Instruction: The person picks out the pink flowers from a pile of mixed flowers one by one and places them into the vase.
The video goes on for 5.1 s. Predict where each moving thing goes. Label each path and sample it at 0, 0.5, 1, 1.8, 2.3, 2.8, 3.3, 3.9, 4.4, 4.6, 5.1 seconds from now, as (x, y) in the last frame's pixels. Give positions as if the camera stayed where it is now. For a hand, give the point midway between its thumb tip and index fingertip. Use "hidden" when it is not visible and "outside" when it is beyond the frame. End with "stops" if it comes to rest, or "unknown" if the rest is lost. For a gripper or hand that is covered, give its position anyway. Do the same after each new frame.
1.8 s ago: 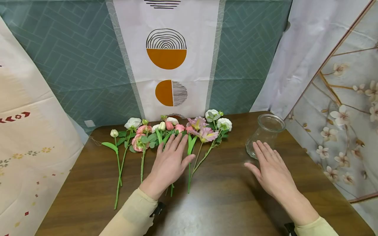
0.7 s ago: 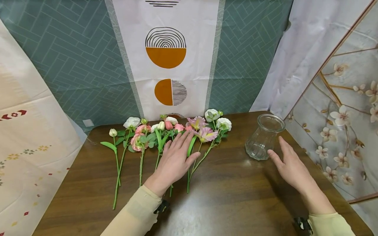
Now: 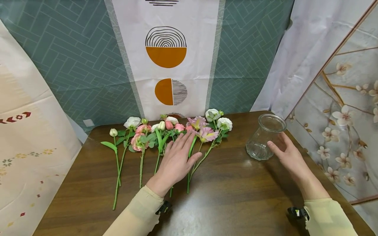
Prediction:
clear glass vase: (265, 137) (265, 137) (265, 137) (255, 139) (249, 141) (244, 143) (235, 146) (223, 150) (212, 154) (209, 155) (204, 158)
right hand: (273, 135) (268, 134) (265, 133) (255, 136) (249, 138) (244, 140) (234, 144) (221, 147) (212, 151) (208, 152) (202, 155)

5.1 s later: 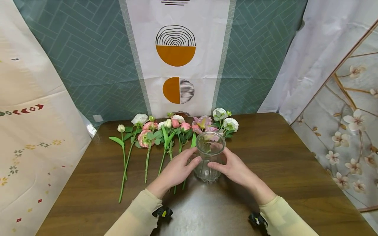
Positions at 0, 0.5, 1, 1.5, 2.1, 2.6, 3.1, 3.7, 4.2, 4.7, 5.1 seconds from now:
pink tulip: (180, 146) (180, 146) (180, 146) (180, 146) (180, 146) (180, 146) (180, 146) (180, 146) (185, 150) (185, 152) (182, 149)
left hand: (198, 152) (195, 154) (192, 154) (193, 156) (183, 152) (179, 149) (178, 147) (178, 146) (178, 146) (178, 141) (178, 132)
right hand: (207, 154) (203, 155) (203, 155) (203, 155) (214, 151) (218, 150) (216, 151) (220, 142) (223, 140) (223, 139) (224, 135)

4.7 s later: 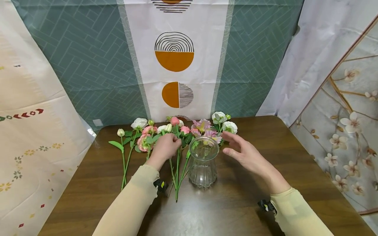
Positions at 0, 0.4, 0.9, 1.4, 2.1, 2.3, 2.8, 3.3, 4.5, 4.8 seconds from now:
pink tulip: (179, 153) (177, 147) (178, 134) (180, 125) (185, 121) (187, 123) (196, 120) (211, 97) (217, 111) (213, 113)
left hand: (176, 144) (177, 135) (180, 125) (182, 118) (189, 121) (191, 121) (186, 117) (175, 127) (173, 140) (172, 140)
right hand: (221, 142) (222, 138) (218, 133) (204, 138) (189, 144) (189, 144) (195, 138) (210, 121) (214, 129) (211, 135)

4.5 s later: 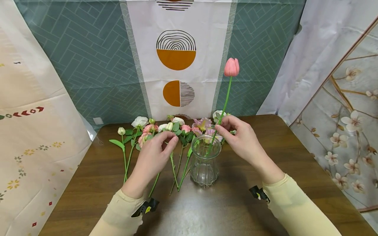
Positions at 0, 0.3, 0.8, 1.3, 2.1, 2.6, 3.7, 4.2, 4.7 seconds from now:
pink tulip: (224, 110) (221, 113) (209, 120) (199, 126) (196, 129) stops
left hand: (175, 138) (175, 139) (176, 141) (174, 142) (175, 143) (175, 143) (192, 152) (198, 154) (199, 155)
right hand: (217, 128) (213, 134) (209, 140) (207, 147) (208, 148) (207, 147) (204, 148) (203, 148) (201, 149)

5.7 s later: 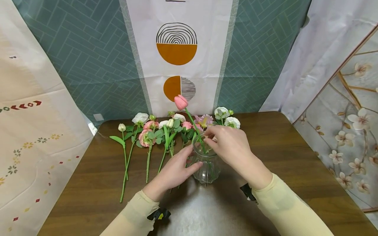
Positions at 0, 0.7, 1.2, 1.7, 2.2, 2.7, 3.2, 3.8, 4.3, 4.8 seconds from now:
left hand: (200, 153) (202, 153) (187, 146) (162, 141) (147, 143) (145, 149) (147, 152) (148, 151) (148, 150) (148, 148)
right hand: (204, 139) (210, 128) (214, 125) (217, 125) (220, 125) (221, 124) (219, 128) (214, 134) (211, 140) (211, 143)

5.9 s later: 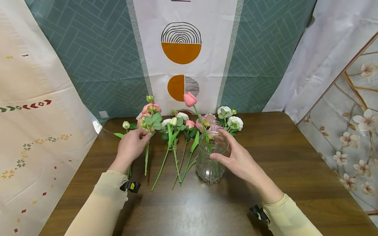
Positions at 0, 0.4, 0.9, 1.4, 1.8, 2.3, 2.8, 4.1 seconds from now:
pink peony sprig with bud: (149, 128) (150, 121) (152, 111) (156, 104) (162, 101) (169, 99) (179, 99) (188, 102)
left hand: (148, 136) (148, 132) (151, 125) (156, 120) (161, 118) (168, 117) (179, 119) (190, 123)
right hand: (212, 141) (212, 141) (212, 141) (213, 141) (215, 140) (214, 132) (197, 134) (187, 137)

